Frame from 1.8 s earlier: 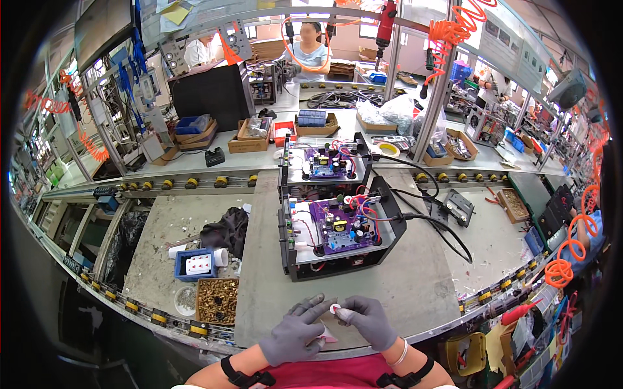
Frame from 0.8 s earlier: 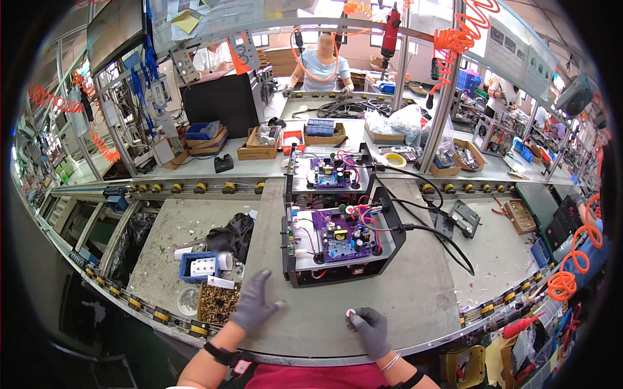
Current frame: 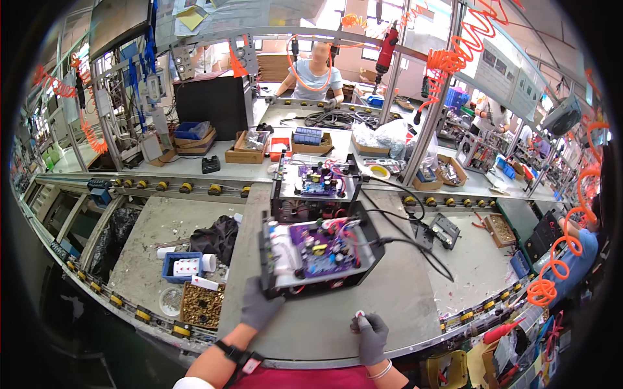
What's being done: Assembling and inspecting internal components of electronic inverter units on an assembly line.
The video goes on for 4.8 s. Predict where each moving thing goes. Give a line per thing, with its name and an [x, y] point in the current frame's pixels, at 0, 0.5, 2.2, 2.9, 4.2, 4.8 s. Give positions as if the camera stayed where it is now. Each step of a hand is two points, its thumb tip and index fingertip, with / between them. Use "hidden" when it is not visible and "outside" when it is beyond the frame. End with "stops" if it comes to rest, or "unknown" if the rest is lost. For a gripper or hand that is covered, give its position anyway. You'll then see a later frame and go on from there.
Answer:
open black inverter unit with purple circuit board: [319, 253] [280, 281] [246, 249] [246, 217] [290, 234] [290, 234]
barcode label strip with pink binder clip: hidden hidden hidden outside [546, 357] [276, 320]
left hand: [279, 299]/[263, 281] [247, 325]/[234, 308] [217, 236]/[217, 229] [209, 226]/[211, 219] [334, 375]/[358, 345] [242, 311]/[274, 287]
right hand: [360, 317]/[357, 316] [338, 233]/[337, 237] [348, 278]/[354, 264] [461, 384]/[465, 375] [542, 364]/[545, 361] [312, 374]/[298, 356]

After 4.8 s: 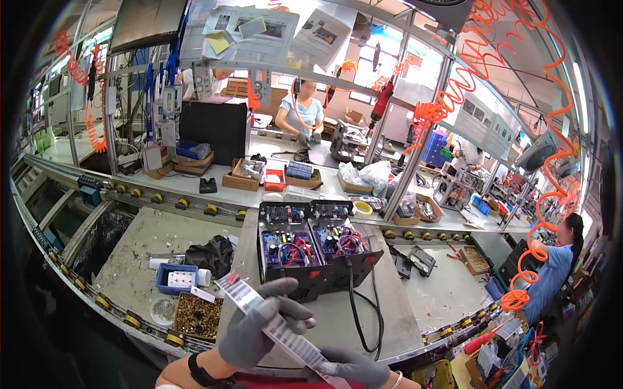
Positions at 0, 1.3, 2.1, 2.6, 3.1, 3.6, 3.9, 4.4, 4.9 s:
barcode label strip with pink binder clip: [277, 329] [291, 336] [290, 334] [287, 329] [285, 332] [283, 335] [280, 336] [275, 345] [279, 347]
left hand: [271, 305]/[294, 287] [324, 335]/[313, 294] [323, 332]/[314, 299] [314, 323]/[308, 295] [312, 324]/[305, 300] [312, 327]/[305, 307] [303, 324]/[293, 302] [297, 332]/[288, 312] [299, 332]/[296, 315]
right hand: [323, 368]/[304, 357] [328, 312]/[328, 290] [319, 315]/[320, 297] [315, 316]/[315, 301] [317, 314]/[316, 304] [319, 310]/[316, 304] [310, 300]/[306, 298] [304, 279]/[299, 282] [304, 277]/[298, 279]

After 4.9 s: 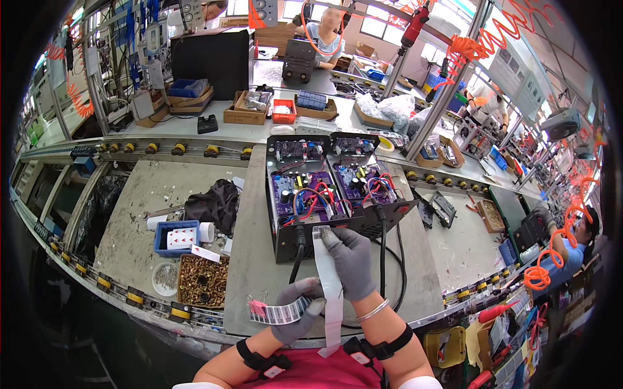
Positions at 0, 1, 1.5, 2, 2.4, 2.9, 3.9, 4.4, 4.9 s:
barcode label strip with pink binder clip: [294, 311] [290, 308] [311, 303] [353, 281] [372, 270] [353, 277] [357, 290] stops
left hand: [320, 303]/[317, 282] [316, 303]/[306, 278] [344, 293]/[329, 258] [388, 279]/[380, 249] [402, 269]/[400, 250] [384, 269]/[381, 254] [392, 277]/[398, 261] stops
right hand: [325, 232]/[318, 234] [325, 230]/[320, 239] [358, 272]/[352, 260] [401, 265]/[395, 260] [409, 257]/[400, 258] [403, 235]/[394, 236] [384, 212]/[375, 215] stops

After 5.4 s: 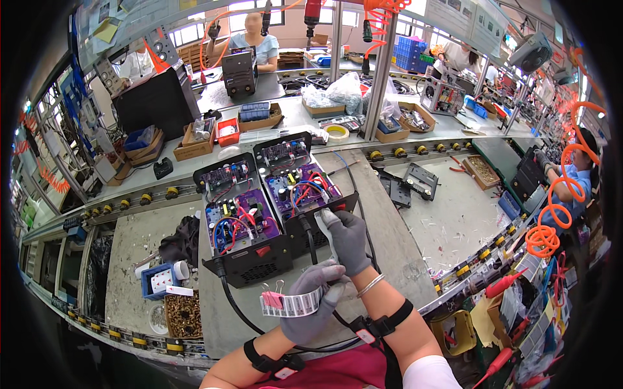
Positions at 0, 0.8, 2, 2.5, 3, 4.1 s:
barcode label strip with pink binder clip: [304, 304] [288, 293] [317, 203] [321, 213] [320, 217] [176, 375]
left hand: [337, 288]/[338, 270] [313, 263]/[310, 245] [311, 213]/[308, 200] [308, 217]/[309, 205] [305, 213]/[309, 202] outside
right hand: [325, 211]/[321, 223] [328, 217]/[321, 219] [323, 215]/[316, 217] [333, 222]/[322, 214] [334, 243]/[324, 238] [253, 260]/[255, 238]

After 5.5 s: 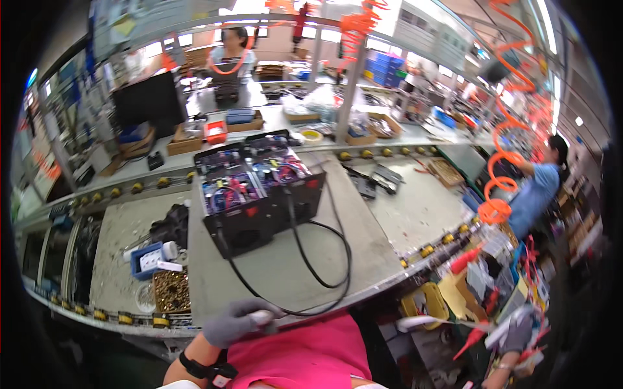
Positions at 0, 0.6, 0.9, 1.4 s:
open black inverter unit with purple circuit board: [285, 178] [282, 169] [286, 177] [331, 168]
left hand: [264, 314]/[276, 311] [226, 251]/[220, 246] [227, 253]/[223, 254] [226, 256]/[225, 251]
right hand: [515, 320]/[521, 312] [291, 212]/[278, 186] [305, 191]/[298, 185] [373, 154]/[369, 149]

